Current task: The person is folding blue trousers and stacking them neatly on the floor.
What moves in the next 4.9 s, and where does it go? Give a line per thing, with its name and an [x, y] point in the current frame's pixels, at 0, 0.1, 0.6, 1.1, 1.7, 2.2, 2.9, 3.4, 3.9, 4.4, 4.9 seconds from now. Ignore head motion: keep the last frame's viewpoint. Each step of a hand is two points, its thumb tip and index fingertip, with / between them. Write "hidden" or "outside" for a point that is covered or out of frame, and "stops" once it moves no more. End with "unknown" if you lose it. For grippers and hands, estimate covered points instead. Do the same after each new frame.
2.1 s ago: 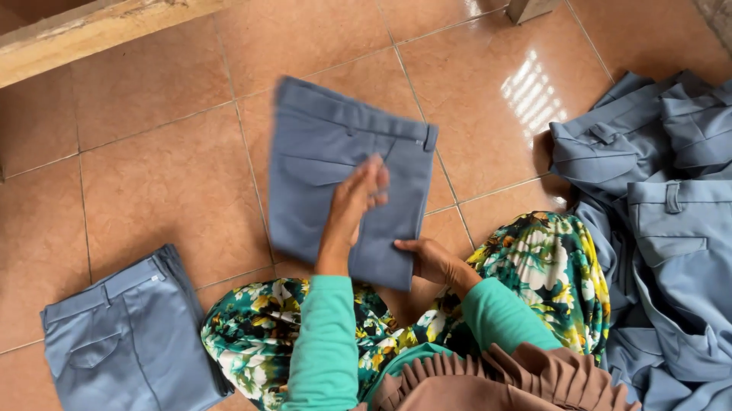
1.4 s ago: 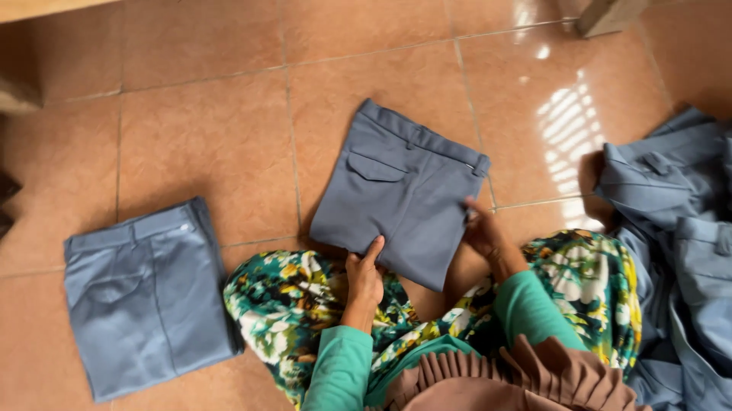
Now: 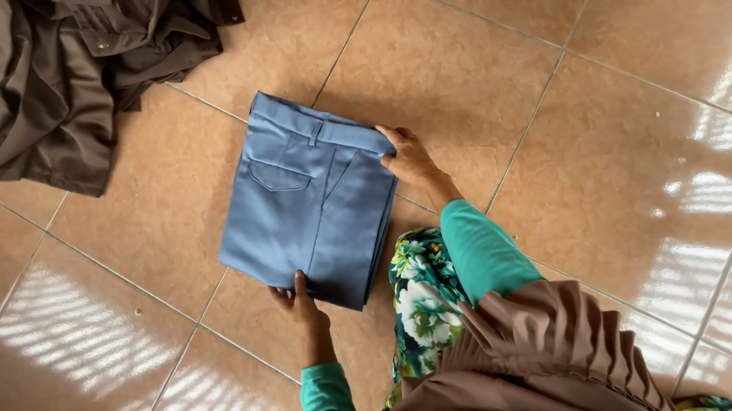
left hand: [299, 268]/[269, 277] [297, 267]/[269, 273] [294, 261]/[252, 262] [372, 169]/[347, 145] [489, 157]/[473, 132] [594, 202]/[583, 174] outside outside outside outside outside
right hand: [384, 160]/[378, 127] [386, 163]/[381, 131] [397, 174]/[397, 136] [416, 169]/[429, 133] [522, 175]/[549, 142] [632, 239]/[669, 219] outside outside outside outside outside

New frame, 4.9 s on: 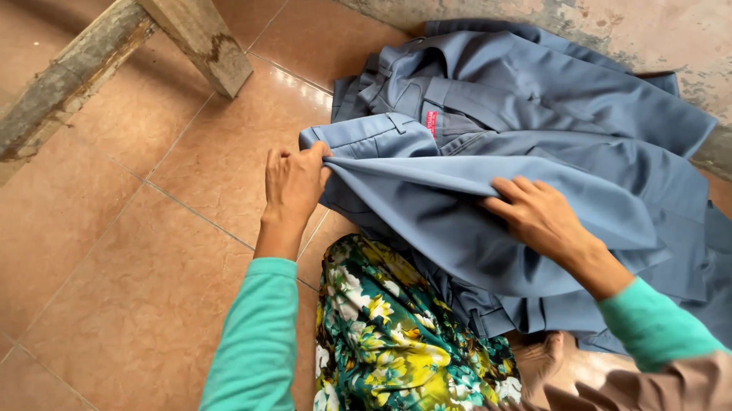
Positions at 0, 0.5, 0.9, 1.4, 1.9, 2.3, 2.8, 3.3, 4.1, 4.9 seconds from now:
blue trousers: [492, 211] [470, 193] [305, 126] [304, 232] [243, 285] [237, 289] [209, 346] [195, 338] [176, 345] [193, 349]
left hand: [325, 168]/[323, 159] [277, 166]/[278, 160] [83, 185]/[66, 175] outside/[142, 404] outside [152, 387]/[176, 384] outside outside outside [215, 406]/[206, 391]
right hand: [502, 202]/[490, 203] [429, 230]/[441, 232] [275, 74]/[269, 65] [263, 300]/[263, 298] [177, 380]/[183, 383] [191, 394]/[190, 394] [254, 352]/[258, 351] [234, 345]/[238, 346] [261, 306]/[248, 316] [294, 272]/[293, 250]

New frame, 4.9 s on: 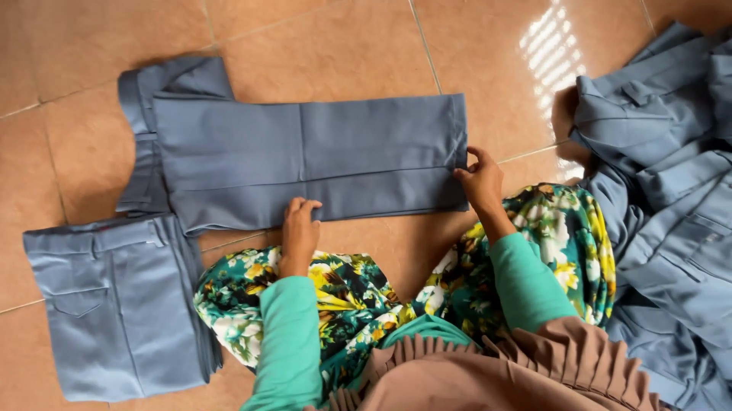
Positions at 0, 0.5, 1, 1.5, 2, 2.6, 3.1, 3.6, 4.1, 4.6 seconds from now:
blue trousers: [297, 158] [302, 163] [307, 168] [379, 155] [324, 143] [312, 147] [322, 147] [322, 151] [428, 155] [387, 170]
left hand: [318, 225]/[320, 208] [313, 229]/[317, 225] [323, 198]/[315, 181] [455, 176]/[445, 161] [344, 152]/[363, 148] [338, 174]/[311, 149] [355, 159]/[344, 136] [344, 197]/[332, 174] [465, 201]/[471, 200] [323, 193]/[319, 189]
right hand: [456, 173]/[469, 151] [460, 186]/[475, 166] [452, 179]/[463, 166] [590, 119]/[584, 71] [382, 131]/[392, 88] [390, 146]/[389, 121] [448, 131]/[455, 109] [474, 162]/[479, 156] [485, 131]/[485, 100] [411, 182]/[415, 158]

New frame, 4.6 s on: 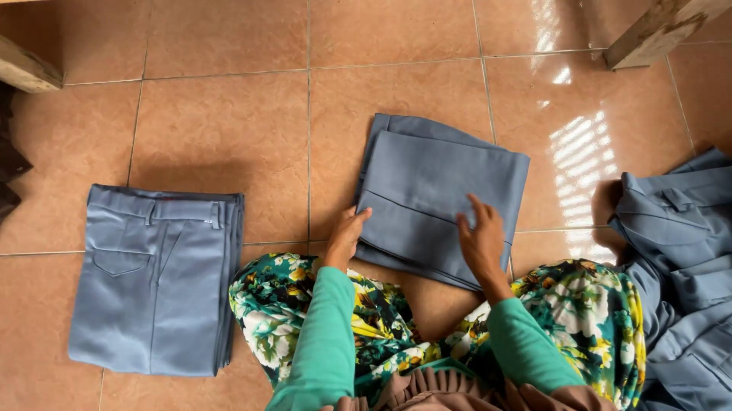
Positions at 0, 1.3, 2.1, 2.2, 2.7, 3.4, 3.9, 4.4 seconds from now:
blue trousers: [438, 202] [448, 214] [409, 188] [431, 188] [429, 194] [334, 228] [91, 281] [133, 277]
left hand: [372, 208]/[366, 205] [384, 241]/[359, 229] [423, 162]/[395, 128] [449, 171]/[450, 155] [397, 242]/[384, 243] [294, 234]/[298, 223] [145, 354]/[120, 361] [183, 340]/[129, 356]
right hand: [461, 216]/[470, 196] [421, 294]/[439, 240] [427, 278]/[427, 247] [439, 271]/[435, 251] [451, 265]/[449, 255] [454, 165]/[455, 162] [214, 224]/[233, 196] [232, 231]/[247, 200]

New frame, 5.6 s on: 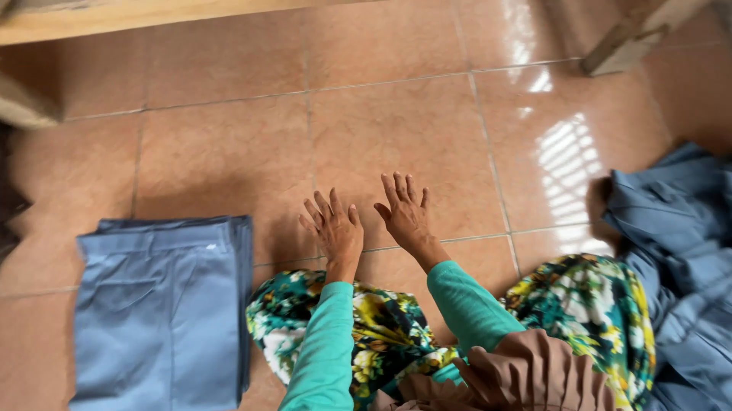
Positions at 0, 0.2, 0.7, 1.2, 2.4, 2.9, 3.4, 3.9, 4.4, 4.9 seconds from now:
blue trousers: [703, 325] [703, 325] [703, 325] [703, 325] outside outside outside [613, 217] [477, 203] [477, 216]
left hand: [352, 208]/[332, 192] [395, 208]/[378, 191] [609, 255]/[608, 224] [703, 318]/[702, 289] outside outside [551, 201]/[549, 200] [413, 198]/[417, 198] [285, 218]/[280, 220] [407, 212]/[399, 226]
right hand: [375, 206]/[384, 175] [417, 207]/[430, 180] [636, 252]/[679, 237] outside outside outside [683, 318]/[673, 302] [563, 212]/[553, 209] [438, 220]/[427, 214] [427, 254]/[432, 256]

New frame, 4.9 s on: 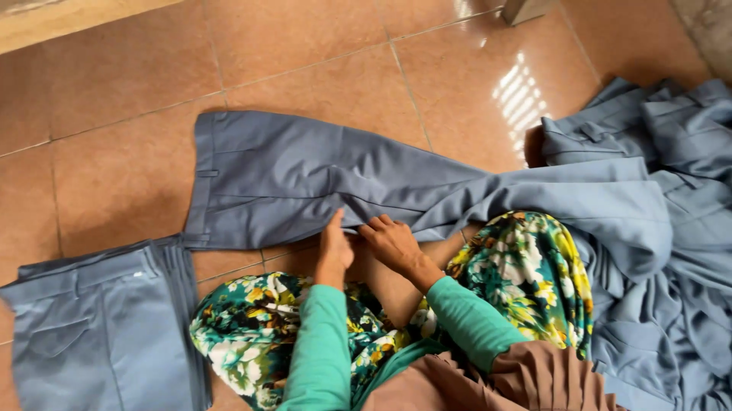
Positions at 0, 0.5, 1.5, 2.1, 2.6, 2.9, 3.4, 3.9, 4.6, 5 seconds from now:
blue trousers: [412, 188] [324, 201] [313, 158] [337, 183] [337, 186] [357, 179] [441, 164] [384, 177] [369, 185] [368, 189]
left hand: [340, 198]/[342, 213] [189, 231]/[211, 223] [204, 126]/[231, 124] [271, 222]/[290, 236] [349, 200]/[343, 190] [358, 197]/[347, 186] [507, 181]/[498, 169] [346, 179]/[369, 185] [418, 191]/[412, 167] [383, 193]/[375, 173]
right hand: [366, 234]/[371, 236] [390, 237]/[394, 243] [436, 162]/[435, 157] [481, 206]/[464, 195] [464, 188]/[483, 177] [485, 163]/[489, 149] [640, 99]/[626, 72] [422, 182]/[418, 151] [418, 178]/[422, 156] [498, 168]/[517, 145]

